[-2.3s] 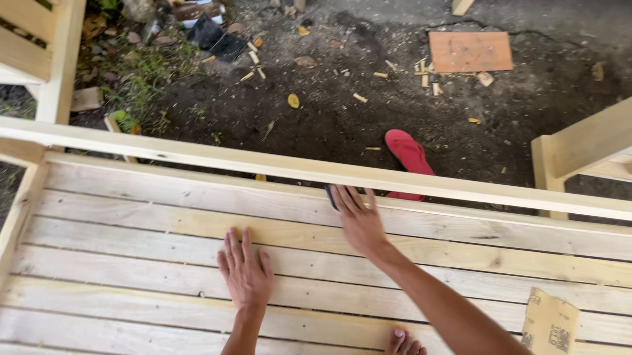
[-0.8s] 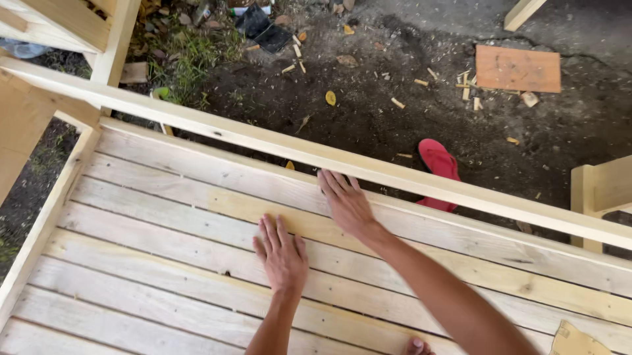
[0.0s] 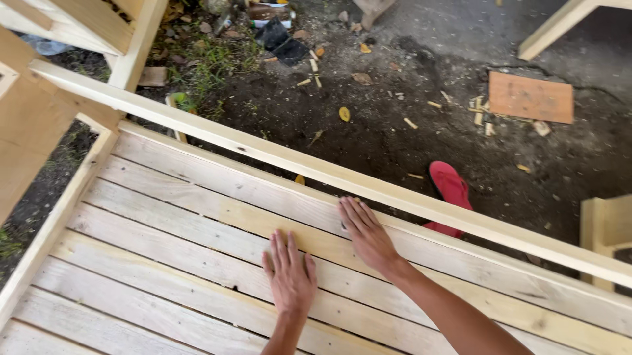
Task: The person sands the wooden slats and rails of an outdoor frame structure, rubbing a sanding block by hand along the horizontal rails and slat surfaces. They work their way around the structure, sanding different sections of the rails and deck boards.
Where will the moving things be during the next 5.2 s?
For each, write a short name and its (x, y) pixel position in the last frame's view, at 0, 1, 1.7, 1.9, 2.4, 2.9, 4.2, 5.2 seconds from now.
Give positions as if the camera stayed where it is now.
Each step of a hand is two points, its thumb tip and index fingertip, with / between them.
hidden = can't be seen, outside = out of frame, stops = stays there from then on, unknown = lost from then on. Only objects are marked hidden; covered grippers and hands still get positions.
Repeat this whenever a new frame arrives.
dark gray folded sandpaper: (348, 217) (337, 236) (314, 199) hidden hidden hidden hidden hidden
left hand: (307, 254)/(287, 233) (343, 233)/(340, 232) (312, 213)/(312, 189) (326, 208)/(328, 198) (311, 190)/(309, 191) (313, 193)/(313, 194) (306, 193)/(308, 204) (283, 187)/(285, 190)
right hand: (358, 230)/(340, 205) (346, 223)/(341, 223) (360, 210)/(363, 211) (359, 209)/(364, 211) (346, 211)/(361, 200) (336, 211)/(354, 213) stops

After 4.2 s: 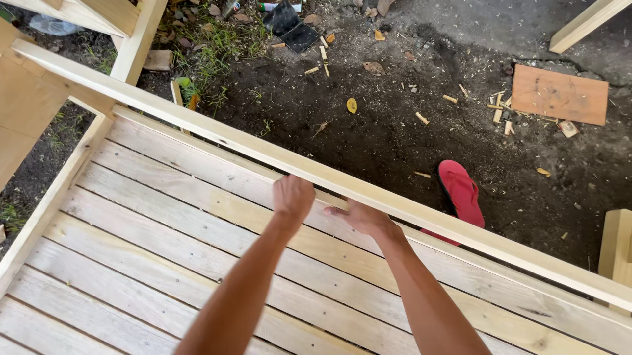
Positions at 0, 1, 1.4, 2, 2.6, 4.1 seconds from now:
left hand: (300, 187)/(301, 197) (276, 179)/(278, 182) (267, 176)/(270, 185) (287, 193)/(293, 189) (286, 177)/(286, 168) (263, 163)/(263, 165)
right hand: (325, 213)/(350, 213) (327, 210)/(352, 210) (327, 208)/(348, 200) (325, 205)/(345, 189) (329, 212)/(343, 207) (288, 193)/(312, 192)

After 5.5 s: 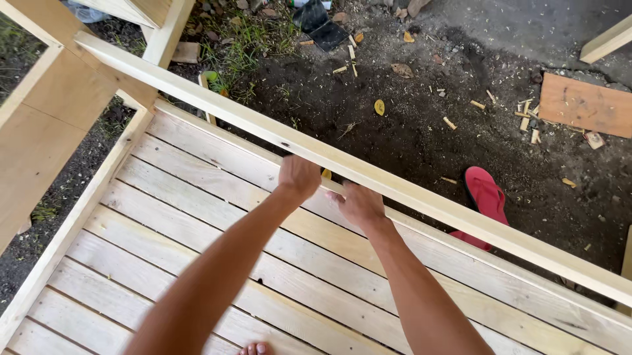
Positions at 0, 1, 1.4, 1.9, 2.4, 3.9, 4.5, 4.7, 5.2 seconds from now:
dark gray folded sandpaper: hidden hidden hidden hidden hidden (299, 203) (341, 216) (342, 225) (334, 230)
left hand: (299, 174)/(297, 176) (303, 162)/(303, 167) (304, 153)/(306, 158) (315, 166)/(312, 166) (321, 168)/(319, 165) (300, 192)/(302, 197) (333, 212)/(333, 212) (342, 226)/(337, 221) (337, 209)/(335, 222)
right hand: (325, 196)/(345, 196) (327, 195)/(345, 191) (329, 190)/(348, 172) (335, 192)/(346, 186) (332, 193)/(346, 182) (316, 198)/(314, 189) (348, 217)/(346, 217) (349, 225)/(345, 223) (336, 236)/(336, 230)

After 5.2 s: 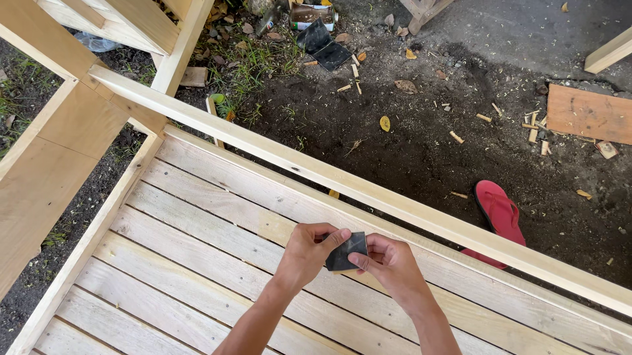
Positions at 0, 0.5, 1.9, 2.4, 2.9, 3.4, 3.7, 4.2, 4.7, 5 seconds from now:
dark gray folded sandpaper: (346, 251) (346, 251) (302, 185) (295, 184) (314, 190) (331, 198) (307, 181) (302, 183) (309, 188) (288, 175)
left hand: (348, 230)/(346, 243) (344, 238)/(345, 246) (307, 200)/(320, 187) (308, 203)/(310, 188) (318, 198)/(318, 190) (331, 206)/(336, 189) (315, 194)/(310, 197) (313, 190)/(309, 193) (299, 198)/(311, 185) (294, 189)/(301, 182)
right hand: (348, 259)/(348, 251) (355, 255)/(350, 243) (367, 225)/(378, 212) (365, 225)/(377, 213) (363, 223)/(378, 217) (359, 231)/(380, 210) (358, 237)/(379, 208) (435, 233)/(438, 233) stops

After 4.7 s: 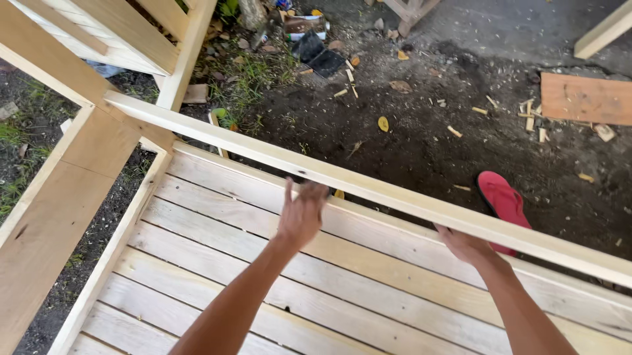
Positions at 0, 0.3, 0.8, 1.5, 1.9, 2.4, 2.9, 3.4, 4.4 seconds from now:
dark gray folded sandpaper: (315, 190) (294, 180) (311, 181) (277, 177) (272, 176) (295, 182) (336, 189) (296, 269) (268, 230)
left hand: (306, 201)/(317, 188) (301, 193)/(307, 185) (305, 198)/(312, 177) (284, 195)/(289, 174) (274, 193)/(279, 172) (286, 194)/(291, 172) (342, 195)/(340, 188) (294, 284)/(295, 263) (251, 245)/(248, 252)
right hand: (435, 223)/(440, 223) (438, 222)/(442, 222) (434, 213)/(447, 212) (436, 210)/(451, 216) (437, 208)/(452, 222) (391, 229)/(400, 215) (442, 215)/(453, 233) (459, 195)/(479, 222) (433, 187)/(455, 216)

